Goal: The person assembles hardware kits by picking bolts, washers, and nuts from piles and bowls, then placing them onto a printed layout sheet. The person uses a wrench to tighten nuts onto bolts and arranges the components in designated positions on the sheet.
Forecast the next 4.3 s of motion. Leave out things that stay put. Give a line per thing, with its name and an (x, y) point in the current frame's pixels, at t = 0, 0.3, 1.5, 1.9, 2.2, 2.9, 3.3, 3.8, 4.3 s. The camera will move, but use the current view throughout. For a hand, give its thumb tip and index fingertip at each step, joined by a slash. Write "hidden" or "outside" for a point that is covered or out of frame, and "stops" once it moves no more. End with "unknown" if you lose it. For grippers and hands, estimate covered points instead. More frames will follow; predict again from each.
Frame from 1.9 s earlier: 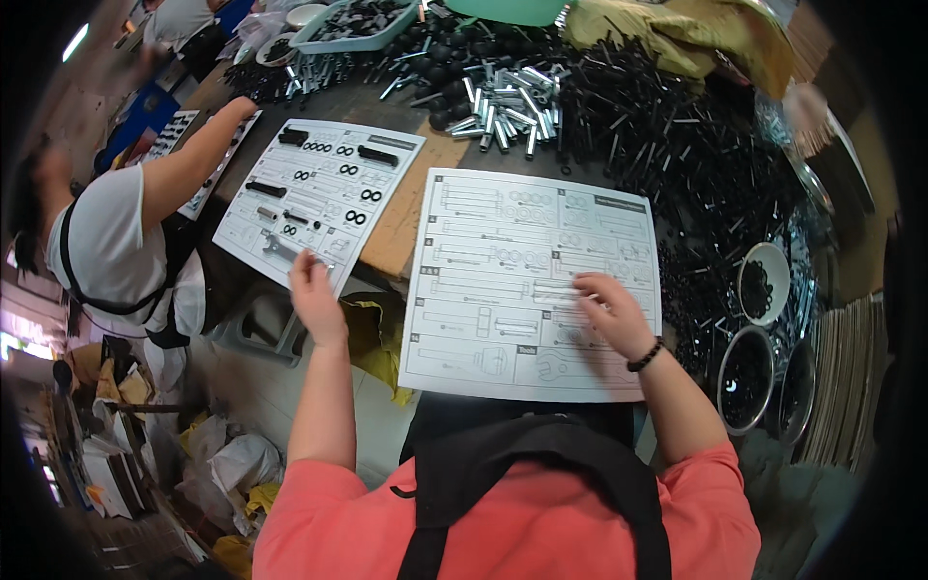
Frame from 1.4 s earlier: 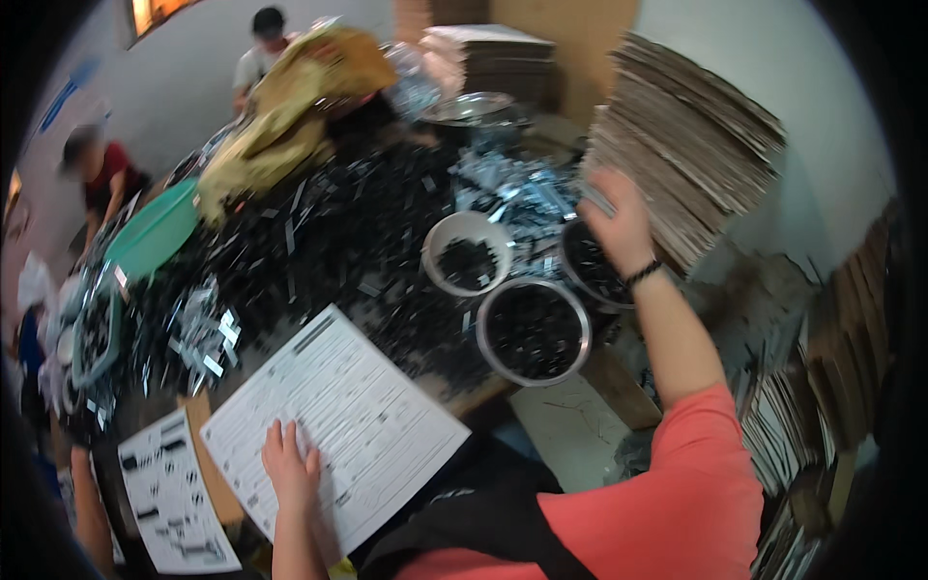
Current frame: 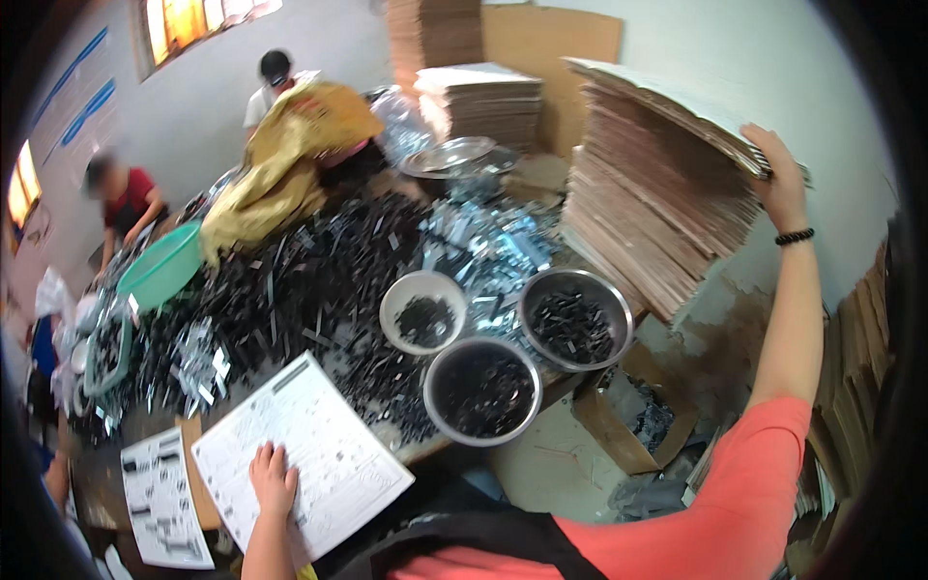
stack of printed layout sheets: (682, 110) (590, 125) (296, 466) stops
long black bolt: hidden hidden hidden hidden hidden (284, 334) (232, 468) (241, 497) (244, 493)
long black bolt: hidden hidden hidden hidden hidden (290, 333) (249, 435) (241, 483) (240, 489)
left hand: (295, 473)/(279, 450) (271, 451)/(257, 431) (244, 521)/(214, 499) (280, 458)/(261, 431) (286, 459)/(268, 434) (274, 452)/(248, 422) (229, 485)/(223, 474) (245, 509)/(232, 491) (247, 506)/(239, 494)
right hand: (754, 168)/(746, 132) (738, 190)/(719, 150) (373, 431)/(362, 413) (326, 349)/(331, 335) (321, 330)/(336, 319) (312, 339)/(319, 335) (258, 439)/(269, 438) (265, 449)/(263, 447) (277, 480)/(269, 467)

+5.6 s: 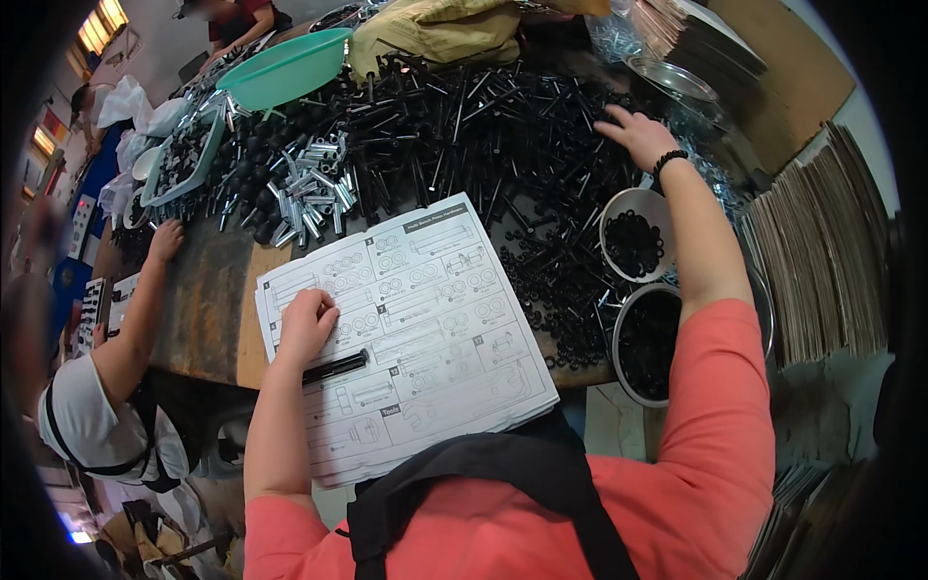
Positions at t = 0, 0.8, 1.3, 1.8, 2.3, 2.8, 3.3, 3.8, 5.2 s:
medium black bolt: hidden hidden (480, 196) (378, 269) (301, 275) (293, 283) (292, 288) (304, 282) (291, 286)
bunch of medium black bolts: hidden hidden hidden hidden (612, 136) (293, 290) (291, 302) stops
left hand: (335, 313)/(328, 308) (338, 311)/(331, 308) (389, 275)/(382, 254) (372, 289)/(367, 291) (292, 288)/(286, 285) (282, 298)/(285, 274) (292, 302)/(295, 277) (311, 305)/(305, 277) (277, 294)/(263, 271)
right hand: (633, 141)/(598, 127) (631, 142)/(617, 136) (495, 151)/(486, 151) (475, 181)/(470, 184) (610, 147)/(619, 138) (312, 284)/(311, 272) (324, 305)/(322, 286) (339, 226)/(330, 229) (555, 178)/(558, 177)

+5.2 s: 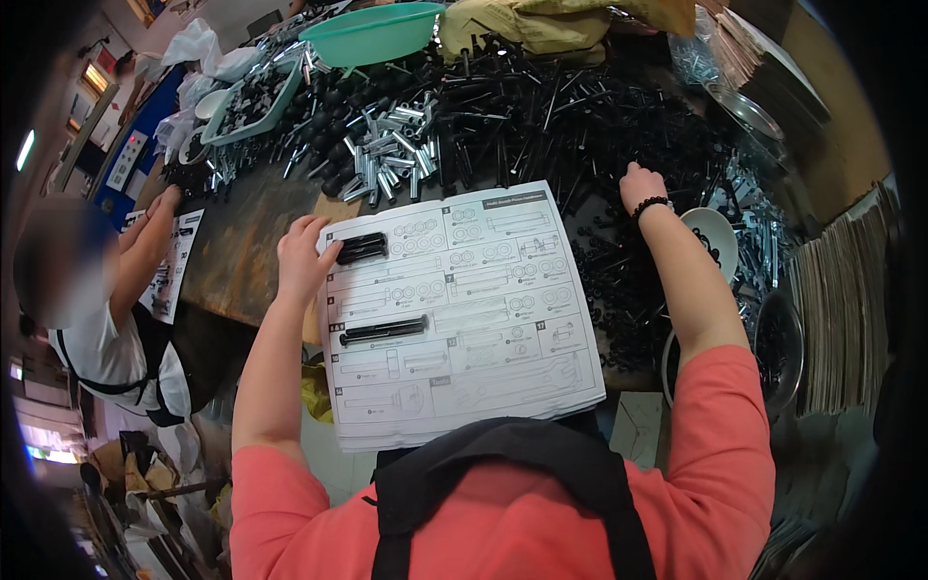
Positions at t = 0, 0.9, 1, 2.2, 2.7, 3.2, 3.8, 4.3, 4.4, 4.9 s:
pair of black bolts: hidden (548, 172) (539, 179) (525, 219) (510, 219) stops
flat silver wrench: hidden hidden hidden hidden hidden hidden hidden (777, 247) (782, 249) (743, 177)
left hand: (338, 248)/(327, 223) (453, 233)/(457, 205) (462, 234)/(463, 202) (506, 228)/(504, 214) (500, 234)/(497, 205) (525, 307)/(531, 292) (522, 310)/(530, 296) (521, 302)/(529, 293) (521, 303)/(528, 293) (524, 298)/(532, 284)
right hand: (626, 186)/(628, 185) (548, 183)/(546, 171) (538, 191)/(536, 180) (537, 221)/(545, 208) (578, 222)/(571, 211) (762, 249)/(768, 256) (758, 265)/(764, 273) (775, 266)/(782, 268) (778, 265)/(784, 267) (740, 202)/(736, 204)

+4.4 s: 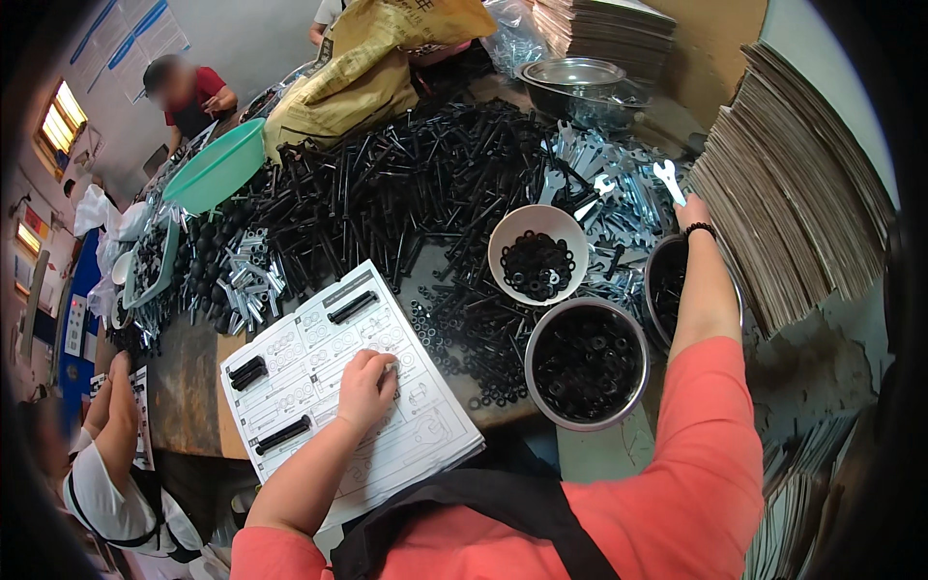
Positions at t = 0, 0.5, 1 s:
flat silver wrench: (673, 186) (564, 148) (357, 370)
flat silver wrench: hidden (570, 160) (376, 334)
left hand: (390, 375)/(393, 364) (391, 370)/(392, 355) (358, 361)/(376, 331)
right hand: (675, 204)/(684, 202) (571, 176)/(570, 180) (387, 360)/(375, 353)

